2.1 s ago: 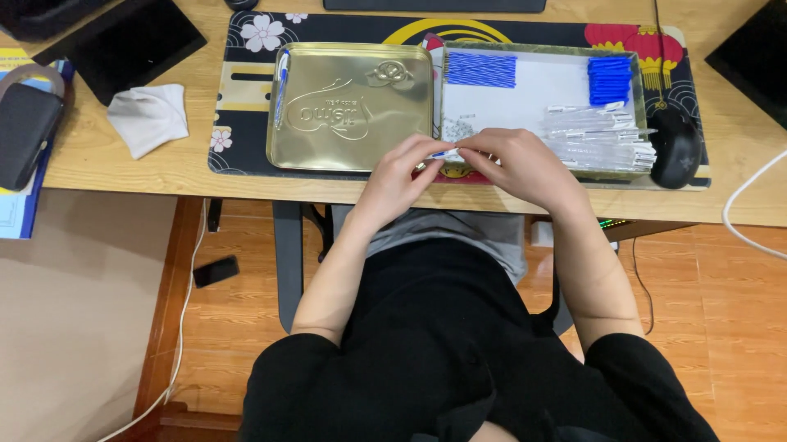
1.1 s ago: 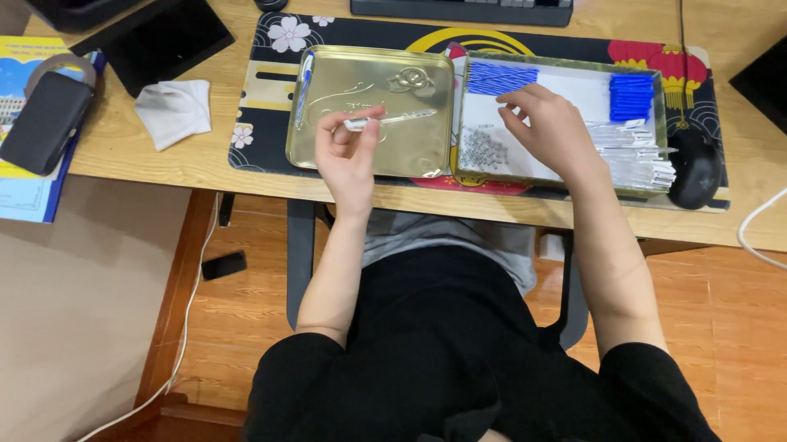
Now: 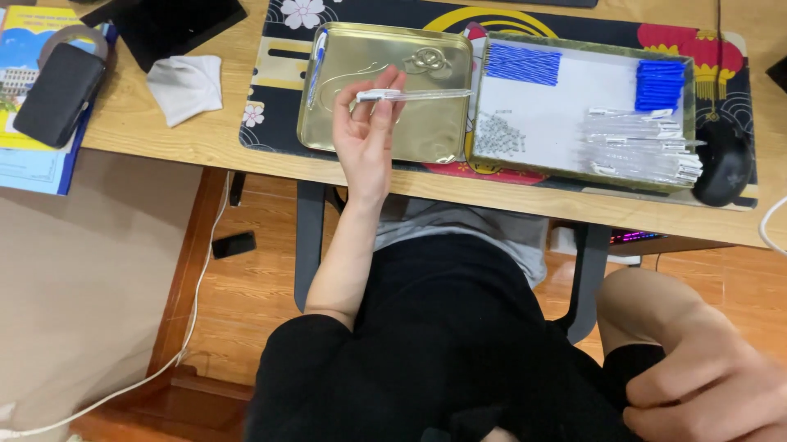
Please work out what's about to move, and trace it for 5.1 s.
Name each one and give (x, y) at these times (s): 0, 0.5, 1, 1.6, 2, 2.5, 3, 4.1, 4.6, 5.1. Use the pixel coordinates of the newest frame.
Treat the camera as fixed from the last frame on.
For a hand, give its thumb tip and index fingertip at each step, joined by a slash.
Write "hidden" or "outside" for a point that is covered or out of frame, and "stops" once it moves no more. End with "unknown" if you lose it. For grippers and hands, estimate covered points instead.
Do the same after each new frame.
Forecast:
clear pen barrel with white clip: (412, 95) (398, 94) (415, 114) (443, 135) (442, 135) (408, 128) (441, 147) (453, 155) (465, 170) (464, 169)
thin blue ink refill: hidden hidden hidden hidden hidden (490, 115) (500, 167) (563, 150) (543, 156) (548, 154)
left hand: (386, 103)/(373, 90) (370, 102)/(356, 80) (426, 120)/(420, 101) (452, 143)/(457, 123) (448, 143)/(456, 124) (435, 132)/(434, 110) (473, 154)/(474, 145) (472, 160)/(481, 138) (482, 174)/(503, 148) (481, 173)/(504, 155)
right hand: outside outside (516, 105)/(523, 110) (532, 65)/(537, 56) (558, 58)/(551, 61) (500, 132)/(488, 120) (509, 174)/(502, 168) (585, 148)/(574, 145) (559, 152)/(550, 148) (571, 149)/(562, 145)

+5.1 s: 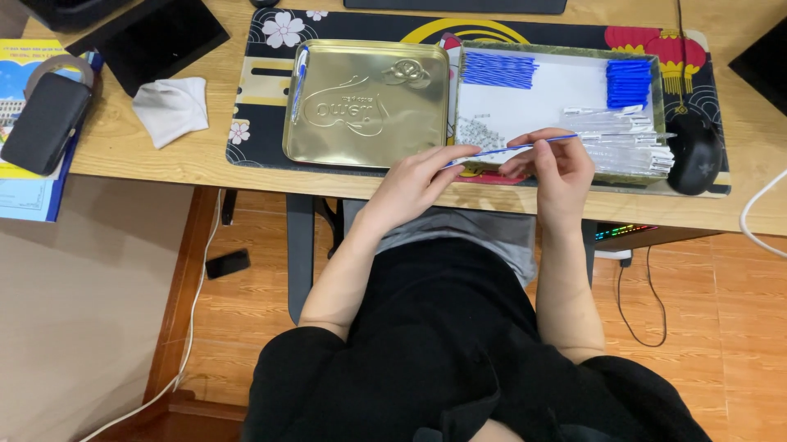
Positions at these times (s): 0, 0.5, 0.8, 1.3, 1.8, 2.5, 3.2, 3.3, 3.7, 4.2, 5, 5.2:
clear pen barrel with white clip: (443, 166) (443, 166) (441, 167) (448, 174) (447, 167) (452, 161) (452, 149) (449, 151) (447, 152) (443, 154) (453, 161) (457, 172)
thin blue ink refill: (523, 146) (518, 148) (513, 147) (513, 148) (497, 151) hidden hidden hidden hidden hidden hidden hidden
blue pen plunger: hidden hidden hidden hidden hidden hidden hidden hidden hidden (634, 49) (492, 181) (483, 178)
left hand: (459, 169)/(480, 150) (459, 168)/(479, 151) (458, 169)/(478, 150) (466, 173)/(486, 155) (464, 172)/(476, 154) (463, 167)/(480, 149) (460, 156)/(471, 137) (460, 156)/(471, 140) (453, 158)/(467, 140) (453, 159)/(465, 143) (468, 172)/(470, 148) (477, 181)/(483, 163)
right hand: (544, 140)/(535, 137) (541, 141)/(532, 138) (533, 141)/(524, 138) (528, 142)/(564, 122) (533, 139)/(550, 135) (547, 78)/(542, 78) (619, 60)/(605, 66) (617, 60)/(610, 66) (631, 56)/(624, 53) (636, 49)/(625, 44) (489, 172)/(491, 139) (486, 178)/(486, 149)

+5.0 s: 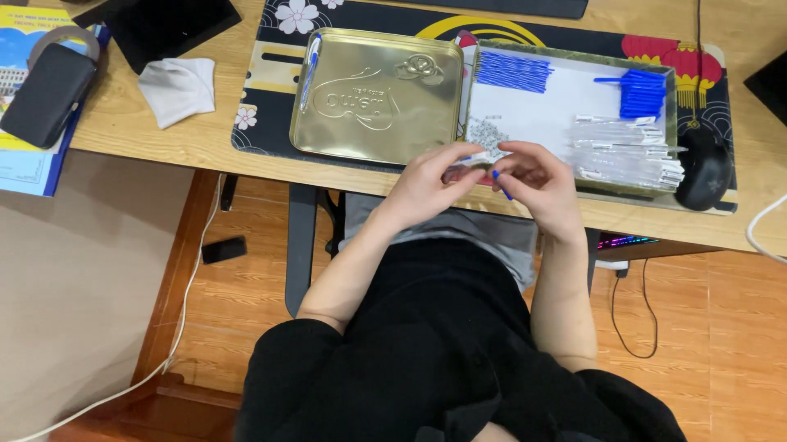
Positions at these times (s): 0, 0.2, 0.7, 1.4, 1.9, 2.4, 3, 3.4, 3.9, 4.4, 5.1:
blue pen plunger: (502, 184) (492, 181) (504, 157) (505, 158) (497, 160) (500, 161) (483, 160) hidden hidden hidden (505, 153)
left hand: (479, 174)/(483, 150) (488, 184)/(495, 166) (479, 170)/(484, 158) (480, 166)/(482, 157) (479, 169)/(479, 160) (478, 169)/(477, 161) (479, 170)/(480, 160) (469, 170)/(483, 155) (455, 160)/(473, 147) (454, 162)/(473, 157) (468, 161)/(482, 143)
right hand: (499, 175)/(504, 141) (496, 181)/(498, 151) (514, 156)/(514, 148) (512, 154)/(515, 149) (506, 160)/(506, 155) (506, 163)/(504, 154) (487, 163)/(489, 158) (484, 160)/(482, 155) (507, 150)/(498, 146) (491, 173)/(477, 164) (528, 148)/(485, 135)

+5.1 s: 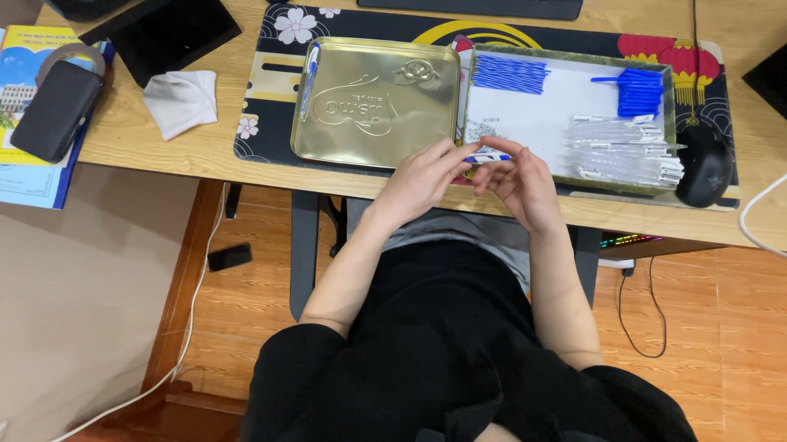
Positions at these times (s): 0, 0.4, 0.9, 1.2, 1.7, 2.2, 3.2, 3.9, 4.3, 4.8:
clear pen barrel with white clip: (473, 158) (473, 162) (475, 160) (476, 159) (475, 161) (409, 91) (321, 65) (317, 82) stops
left hand: (467, 166)/(479, 148) (471, 168)/(483, 142) (470, 168)/(484, 149) (464, 166)/(482, 151) (468, 168)/(484, 150) (414, 98)/(414, 83) (326, 62)/(320, 53) (380, 101)/(380, 85) (411, 135)/(414, 130) (401, 136)/(404, 134)
right hand: (526, 152)/(483, 140) (521, 147)/(479, 152) (521, 144)/(479, 148) (525, 143)/(477, 144) (509, 152)/(484, 150) (556, 136)/(518, 132) (545, 143)/(521, 151) (615, 133)/(606, 124) (602, 145)/(607, 129) (599, 153)/(601, 140)

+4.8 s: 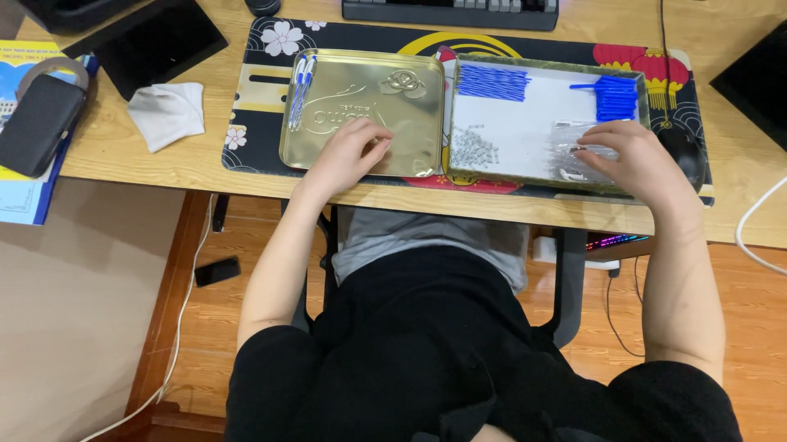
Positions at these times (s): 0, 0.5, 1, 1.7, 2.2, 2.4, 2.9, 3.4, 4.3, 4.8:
clear pen barrel with white clip: hidden hidden hidden (480, 210) (491, 205) (481, 192) (439, 142) (430, 138) (412, 126) (450, 159)
black computer mouse: (685, 151) (685, 151) (685, 151) (685, 151) (685, 151) (685, 151) (677, 165) (678, 162) (668, 168) (668, 168)
left hand: (387, 144)/(391, 142) (391, 143)/(396, 141) (398, 148)/(404, 146) (484, 180)/(483, 206) (489, 202)/(510, 190) (483, 193)/(498, 175) (437, 151)/(454, 145) (427, 141)/(443, 132) (412, 135)/(418, 126) (461, 168)/(463, 157)
right hand: (578, 157)/(579, 145) (575, 164)/(576, 156) (581, 163)/(578, 156) (472, 219)/(463, 214) (488, 245)/(469, 238) (541, 197)/(531, 191) (691, 150)/(694, 142) (689, 124)/(688, 116) (497, 118)/(500, 123) (473, 165)/(469, 162)

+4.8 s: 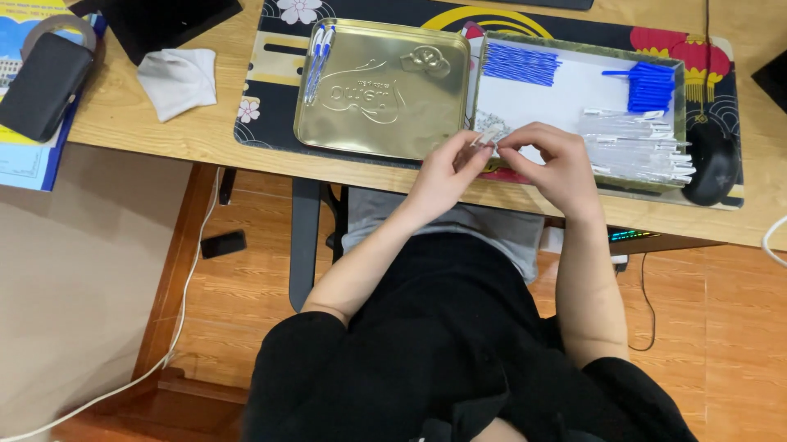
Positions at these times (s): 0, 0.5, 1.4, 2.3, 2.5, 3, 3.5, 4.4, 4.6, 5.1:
clear pen barrel with white clip: (477, 144) (491, 165) (487, 163) (483, 161) (479, 157) (461, 138) (462, 139) (463, 151) (470, 155) (470, 158)
small metal spring: (497, 146) (523, 165) (521, 160) (514, 157) hidden hidden hidden hidden hidden hidden
thin blue ink refill: hidden hidden hidden hidden hidden hidden hidden (511, 134) (509, 143) (530, 150)
left hand: (489, 154)/(491, 142) (495, 171)/(504, 159) (489, 168)/(500, 157) (488, 167)/(495, 154) (487, 164)/(494, 151) (467, 146)/(469, 133) (468, 147)/(470, 134) (474, 155)/(476, 139) (476, 158)/(484, 142) (485, 163)/(490, 156)
right hand: (502, 151)/(500, 147) (527, 165)/(528, 159) (524, 163)/(523, 159) (517, 159)/(514, 153) (512, 158)/(514, 140) (496, 93)/(502, 85) (523, 74)/(518, 69) (512, 138)/(501, 140) (506, 149)/(499, 142) (523, 162)/(521, 151)

